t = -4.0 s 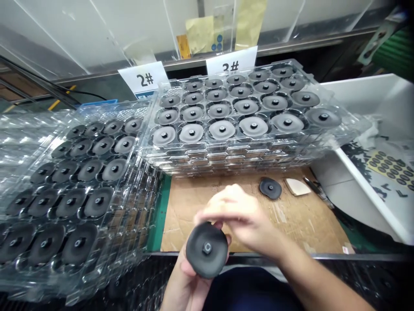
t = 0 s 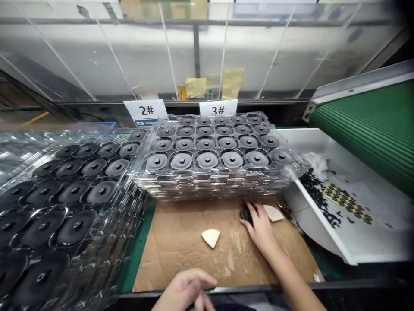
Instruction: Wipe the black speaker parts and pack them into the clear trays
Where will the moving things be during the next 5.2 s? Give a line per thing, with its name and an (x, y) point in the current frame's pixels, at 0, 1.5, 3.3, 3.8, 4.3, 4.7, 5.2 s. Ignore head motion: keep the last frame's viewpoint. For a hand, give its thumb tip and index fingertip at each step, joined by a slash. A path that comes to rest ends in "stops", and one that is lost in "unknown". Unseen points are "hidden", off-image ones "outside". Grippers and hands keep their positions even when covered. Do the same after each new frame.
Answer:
black speaker part: (246, 213) (187, 261) (207, 283) (207, 276) (201, 250) (202, 249) (199, 263)
white triangular sponge: (211, 237) (206, 234) hidden (211, 235) (226, 239) (221, 258) (195, 244)
left hand: (200, 279)/(216, 288) (186, 271)/(189, 243) (206, 286)/(213, 256) (197, 290)/(209, 250) (187, 253)/(196, 232) (190, 253)/(194, 233) (197, 259)/(197, 237)
right hand: (244, 218)/(245, 204) (211, 245)/(212, 231) (221, 284)/(205, 279) (221, 239)/(208, 235) (226, 245)/(223, 232) (223, 251)/(217, 248) (200, 260)/(188, 252)

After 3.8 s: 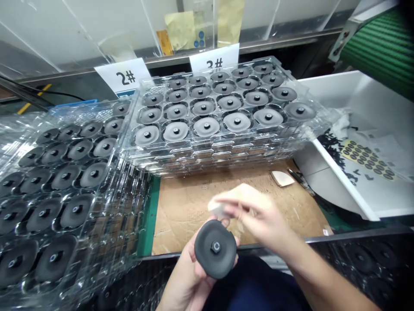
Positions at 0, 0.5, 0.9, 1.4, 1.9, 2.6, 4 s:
black speaker part: (215, 249) (208, 222) (209, 221) (206, 235) (206, 244) (203, 244) (211, 238)
white triangular sponge: (217, 208) (233, 207) (229, 225) (198, 221) (203, 265) (198, 245) (209, 219)
left hand: (205, 264)/(216, 221) (193, 226)/(202, 205) (196, 226)/(200, 205) (204, 232)/(203, 209) (197, 245)/(197, 212) (215, 241)/(188, 220) (207, 255)/(208, 215)
right hand: (229, 210)/(213, 208) (234, 212)/(230, 201) (231, 218)/(225, 216) (206, 235)/(192, 228) (216, 259)/(200, 252) (227, 239)/(210, 226) (235, 243)/(217, 230)

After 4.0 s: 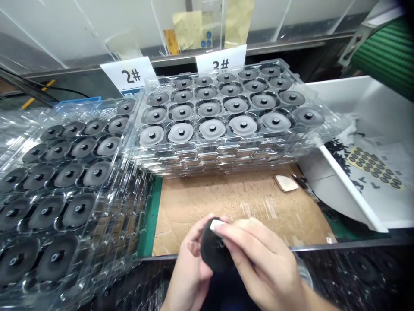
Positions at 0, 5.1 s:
white triangular sponge: (217, 226) (214, 205)
right hand: (241, 251)/(223, 237) (227, 217)/(213, 215)

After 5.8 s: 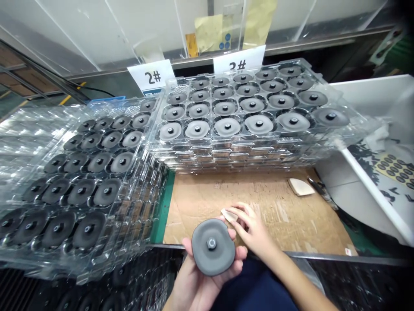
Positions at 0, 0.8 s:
white triangular sponge: (229, 215) outside
right hand: (234, 220)/(226, 211) outside

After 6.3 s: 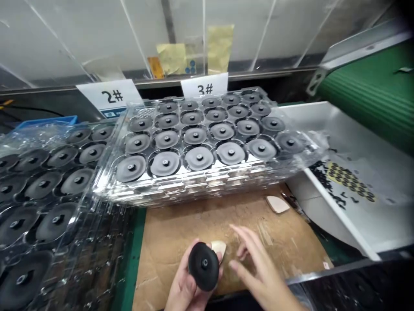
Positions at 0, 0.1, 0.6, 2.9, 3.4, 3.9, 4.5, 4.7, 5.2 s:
black speaker part: (204, 265) (199, 258) (183, 244) (204, 274) (196, 257) (195, 264) (193, 275) (186, 265) (198, 266)
white triangular sponge: (219, 250) (219, 250) (202, 270) (226, 221) (225, 232) (180, 310) outside (218, 246) (224, 265)
left hand: (185, 271)/(193, 243) (183, 266)/(191, 239) (169, 251)/(178, 232) (188, 291)/(200, 245) (178, 267)/(188, 235) unknown
right hand: (229, 266)/(227, 232) (230, 255)/(225, 238) (208, 276)/(198, 263) (224, 225)/(215, 219) (222, 241)/(212, 228) (196, 299)/(177, 290) (217, 305)/(198, 297) (221, 256)/(211, 251) (229, 274)/(216, 258)

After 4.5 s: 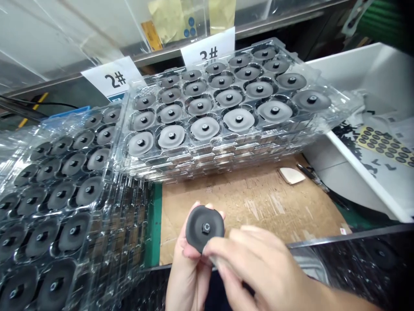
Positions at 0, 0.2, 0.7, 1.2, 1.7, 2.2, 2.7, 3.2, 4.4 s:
black speaker part: (205, 229) (198, 222) (209, 223) (215, 236) (208, 242) (214, 223) (208, 225) (211, 230) hidden
white triangular sponge: (215, 258) (227, 207) (232, 217) (215, 253) (232, 237) (243, 225) (244, 220) (206, 244) (219, 226)
left hand: (190, 238)/(195, 206) (182, 235)/(190, 205) (194, 235)/(199, 203) (205, 244)/(211, 211) (190, 262)/(197, 218) (200, 233)/(205, 207) (198, 234)/(201, 208) (214, 245)/(207, 213) unknown
right hand: (227, 249)/(209, 243) (231, 215)/(222, 212) (238, 227)/(225, 214) (230, 249)/(213, 244) (239, 236)/(225, 232) (248, 232)/(240, 219) (245, 217)/(237, 211) (227, 255)/(208, 248) (250, 242)/(231, 231)

